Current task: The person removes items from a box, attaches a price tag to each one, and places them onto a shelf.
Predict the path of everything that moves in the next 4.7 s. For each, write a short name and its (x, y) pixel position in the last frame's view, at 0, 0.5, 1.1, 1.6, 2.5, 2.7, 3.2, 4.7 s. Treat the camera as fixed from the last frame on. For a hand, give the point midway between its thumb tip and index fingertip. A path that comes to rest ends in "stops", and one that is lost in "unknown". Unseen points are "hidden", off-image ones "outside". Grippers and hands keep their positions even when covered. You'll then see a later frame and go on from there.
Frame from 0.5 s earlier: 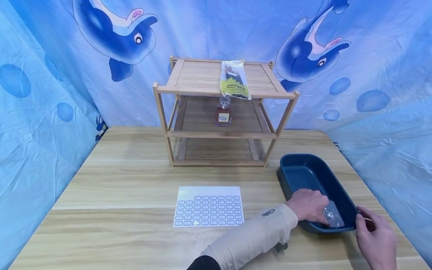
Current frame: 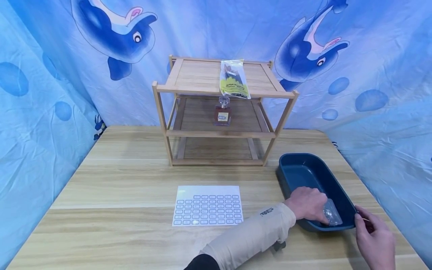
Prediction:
small clear plastic box of metal pieces: (331, 213) (337, 206) (327, 194) (304, 194) (266, 205) (264, 206) (263, 212) (263, 212)
left hand: (325, 219) (330, 213) (321, 196) (297, 195) (258, 208) (258, 208) (256, 208) (196, 179)
right hand: (359, 213) (358, 213) (359, 213) (360, 213) (359, 213) (360, 212) (352, 205) (248, 193)

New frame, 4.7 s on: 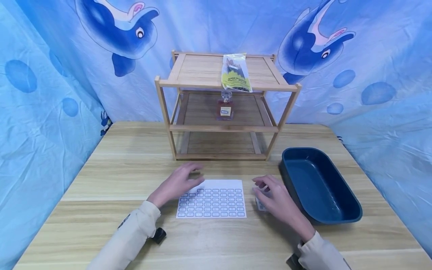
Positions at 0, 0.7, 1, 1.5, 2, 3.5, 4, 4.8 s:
white sheet of price labels: (211, 199) (211, 199) (211, 199) (211, 199) (212, 199) (210, 197) (213, 195) (214, 190)
left hand: (199, 174) (184, 179) (181, 181) (182, 182) (182, 184) (183, 182) (185, 178) (191, 182)
right hand: (250, 187) (239, 182) (237, 184) (235, 185) (235, 186) (235, 182) (237, 178) (236, 173)

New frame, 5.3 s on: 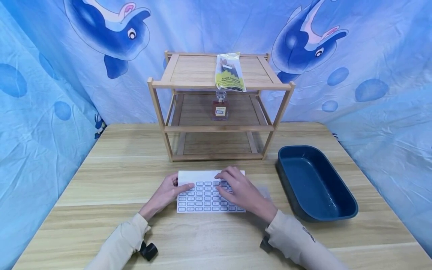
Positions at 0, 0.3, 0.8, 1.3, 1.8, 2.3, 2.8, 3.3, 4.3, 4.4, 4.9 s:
right hand: (212, 185) (203, 187) (196, 187) (196, 188) (195, 188) (195, 188) (196, 188) stops

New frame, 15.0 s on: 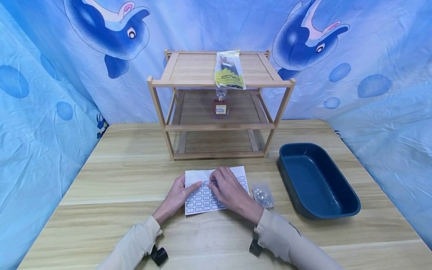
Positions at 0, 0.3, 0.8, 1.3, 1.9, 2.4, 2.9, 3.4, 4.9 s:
small blue-bordered price sticker: (207, 183) (206, 183) (207, 183) (207, 183) (208, 183) (209, 183) (215, 180) (223, 178) (246, 180)
left hand: (197, 181) (197, 182) (197, 181) (196, 181) (193, 181) (194, 182) (194, 184) (193, 185) (216, 185)
right hand: (206, 184) (206, 184) (207, 184) (207, 185) (208, 185) (209, 185) (215, 183) (222, 180) (247, 182)

